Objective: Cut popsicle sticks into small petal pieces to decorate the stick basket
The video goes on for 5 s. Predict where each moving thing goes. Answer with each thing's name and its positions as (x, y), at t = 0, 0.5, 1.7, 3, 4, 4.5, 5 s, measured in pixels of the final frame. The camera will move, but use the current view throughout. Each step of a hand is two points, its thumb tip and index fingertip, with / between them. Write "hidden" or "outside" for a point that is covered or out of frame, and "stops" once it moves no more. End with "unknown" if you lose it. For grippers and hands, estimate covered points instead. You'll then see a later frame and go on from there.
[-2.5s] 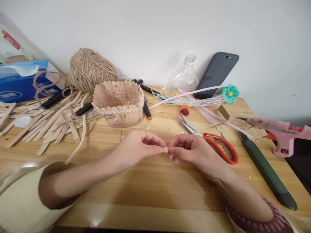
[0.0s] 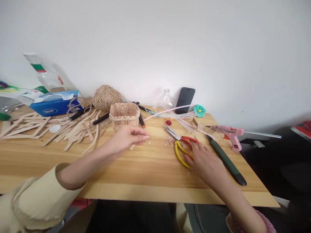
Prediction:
scissors with red and yellow handles: (179, 140) (197, 143) (176, 185) stops
small wooden petal piece: (147, 137) (149, 148) (159, 160) stops
left hand: (150, 138)/(151, 137) (151, 148)/(148, 146) (160, 159)/(158, 161) (159, 159)/(158, 162) stops
right hand: (188, 153)/(189, 147) (191, 147)/(197, 148) (170, 213)/(165, 194) (166, 209)/(171, 199) (169, 213)/(169, 200) (167, 205)/(176, 199) (169, 203)/(177, 206)

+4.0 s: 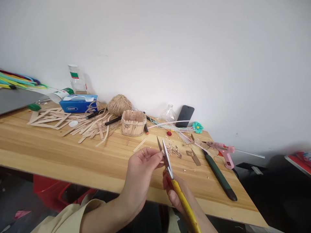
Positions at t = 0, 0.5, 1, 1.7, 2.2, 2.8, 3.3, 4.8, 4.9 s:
scissors with red and yellow handles: (173, 181) (173, 181) (174, 180) (176, 183) (176, 181) (176, 182) (181, 176) (173, 140) (173, 140)
small wooden petal piece: (162, 153) (162, 154) (163, 153) (163, 152) (164, 152) (163, 152) (163, 154) (151, 139) (151, 139)
left hand: (164, 152)/(162, 155) (163, 154)/(161, 156) (164, 153)/(163, 156) (164, 151)/(162, 154) (165, 152)/(163, 154) (164, 151)/(163, 154) (165, 152)/(162, 156) (151, 139)/(152, 138) (151, 139)/(152, 138)
right hand: (168, 192)/(166, 192) (165, 188)/(171, 193) (168, 187)/(172, 198) (173, 194)/(169, 197) (170, 193)/(172, 195) (169, 193)/(170, 194) (165, 179)/(173, 190) (154, 148)/(151, 150) (154, 148)/(152, 150)

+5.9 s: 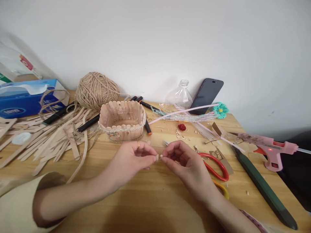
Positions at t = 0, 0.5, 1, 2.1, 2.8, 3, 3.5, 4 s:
small wooden petal piece: (157, 157) (158, 158) (158, 158) (157, 167) (156, 157) stops
small wooden petal piece: (161, 157) (160, 158) (160, 158) (159, 165) (159, 161) (159, 159) (160, 156) (160, 157)
left hand: (159, 158)/(157, 158) (158, 158)/(156, 159) (159, 159)/(157, 158) (157, 166)/(158, 167) (156, 155)/(157, 159) (158, 154)/(157, 159) stops
right hand: (162, 158)/(166, 155) (161, 159)/(162, 159) (160, 158)/(163, 159) (159, 168)/(165, 164) (156, 163)/(154, 166) (155, 164)/(153, 165) (159, 158)/(158, 162) (161, 156)/(161, 161)

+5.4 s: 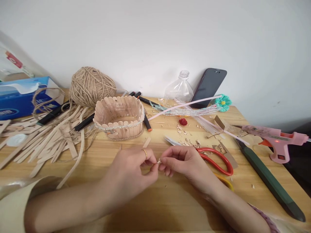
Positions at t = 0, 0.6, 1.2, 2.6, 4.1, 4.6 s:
left hand: (153, 164)/(155, 171) (158, 159)/(158, 160) (159, 161)/(162, 163) (160, 162)/(160, 169) (162, 165)/(161, 169) (162, 166)/(160, 170)
right hand: (157, 160)/(160, 164) (158, 157)/(158, 158) (159, 157)/(160, 163) (162, 162)/(161, 168) stops

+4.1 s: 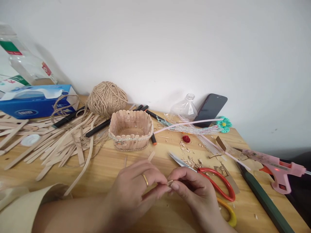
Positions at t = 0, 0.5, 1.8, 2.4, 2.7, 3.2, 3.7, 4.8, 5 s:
small wooden petal piece: (171, 182) (171, 182) (172, 185) (172, 185) (171, 182) (171, 179) (169, 188) (170, 185) (172, 185)
left hand: (169, 183)/(168, 187) (170, 183)/(167, 187) (168, 182)/(165, 192) (166, 181)/(164, 193) (168, 183)/(166, 191) (171, 181)/(165, 185) (170, 188)/(163, 190) (174, 183)/(164, 185) (174, 185)/(167, 187)
right hand: (168, 181)/(167, 184) (169, 181)/(167, 186) (170, 186)/(169, 188) (170, 185)/(168, 189) (170, 184)/(167, 187) (168, 179)/(170, 184) (167, 188)/(170, 194) (170, 187)/(165, 183) (173, 187)/(167, 186)

